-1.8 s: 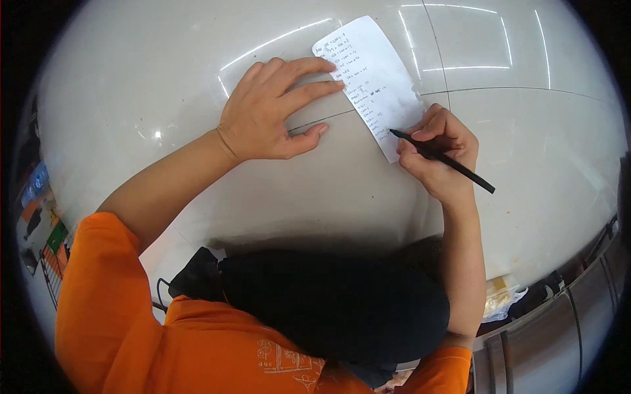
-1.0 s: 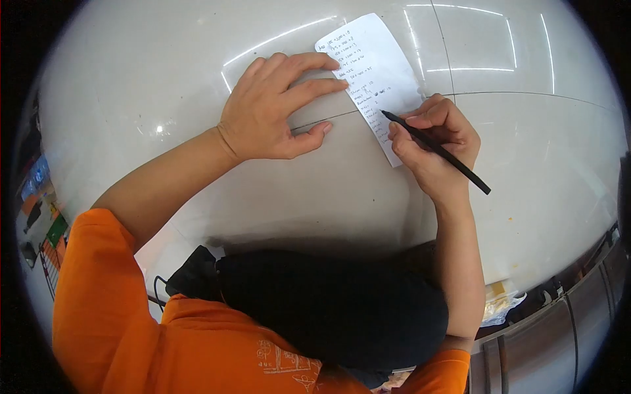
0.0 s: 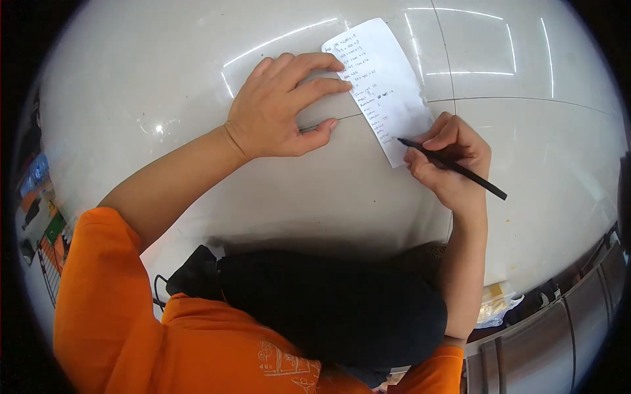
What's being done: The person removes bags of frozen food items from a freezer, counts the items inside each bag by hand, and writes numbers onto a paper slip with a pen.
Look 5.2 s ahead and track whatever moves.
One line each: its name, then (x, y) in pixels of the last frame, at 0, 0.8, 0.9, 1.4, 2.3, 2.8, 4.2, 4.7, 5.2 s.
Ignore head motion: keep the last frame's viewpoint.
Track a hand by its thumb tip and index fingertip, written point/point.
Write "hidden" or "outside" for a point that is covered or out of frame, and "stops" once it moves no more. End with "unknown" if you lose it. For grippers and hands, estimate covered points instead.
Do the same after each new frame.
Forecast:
black pen: (453, 166) (444, 175) (440, 174) (439, 173) (440, 172) (442, 173) (449, 173) (430, 136) (406, 170)
left hand: (319, 119)/(343, 88) (320, 118)/(342, 88) (320, 118)/(342, 89) (320, 117)/(341, 87) (321, 116)/(342, 86) (321, 116)/(343, 86) (321, 115)/(344, 88) (323, 118)/(342, 87) (312, 84)/(324, 43)
right hand: (410, 154)/(432, 151) (401, 160)/(424, 159) (400, 161)/(421, 159) (400, 159)/(421, 156) (400, 159)/(422, 156) (402, 160)/(423, 156) (409, 158)/(430, 155) (424, 165)/(445, 137) (413, 359)/(431, 361)

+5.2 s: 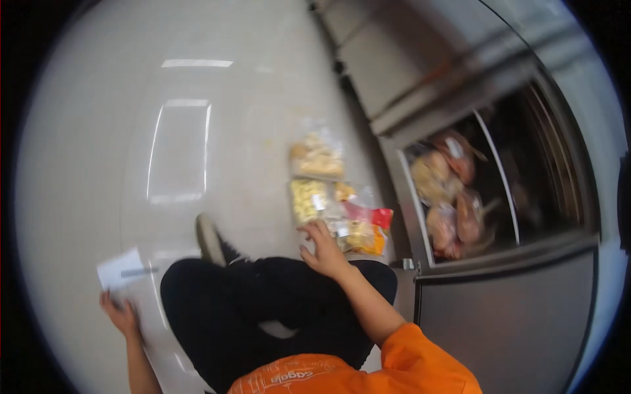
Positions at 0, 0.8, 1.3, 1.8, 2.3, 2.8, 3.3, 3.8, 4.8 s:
clear plastic bag of brown patties: hidden (521, 199) (528, 180) (435, 142) (333, 152) (330, 156) stops
left hand: (122, 300)/(106, 290) (259, 233)/(256, 216) (264, 228)/(257, 200) (360, 186)/(345, 157) (308, 186)/(304, 164) (295, 180)/(295, 166) (307, 183)/(298, 162) (310, 186)/(298, 162) (314, 189)/(299, 165)
right hand: (307, 248)/(300, 228) (533, 191)/(526, 193) (536, 187)/(537, 187) (465, 151)/(458, 147) (368, 177)/(347, 166) (363, 190)/(342, 166) (344, 193)/(344, 163) (336, 195)/(345, 165) (320, 197)/(362, 161)

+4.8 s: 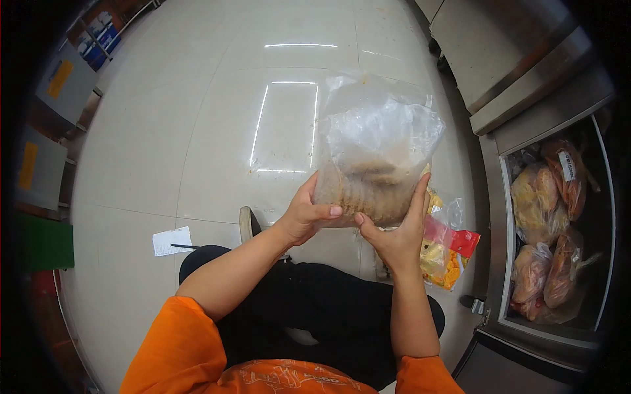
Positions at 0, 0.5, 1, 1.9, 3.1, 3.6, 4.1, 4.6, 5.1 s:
black pen: (184, 246) (184, 246) (184, 246) (184, 246) (172, 219) (179, 230) (181, 232) (175, 230) (174, 238)
clear plastic bag of brown patties: (376, 158) (375, 161) (394, 177) (362, 241) hidden hidden hidden hidden hidden
left hand: (341, 209)/(343, 169) (345, 222)/(343, 169) (338, 234)/(351, 176) (213, 285)/(205, 248) (169, 273)/(163, 256) stops
right hand: (359, 218)/(430, 173) (355, 219)/(428, 172) (433, 210)/(432, 174) (386, 295)/(406, 290) (175, 237)/(172, 233) (178, 245)/(176, 237) (180, 246)/(179, 238) (175, 243)/(174, 236) (177, 221)/(172, 208)

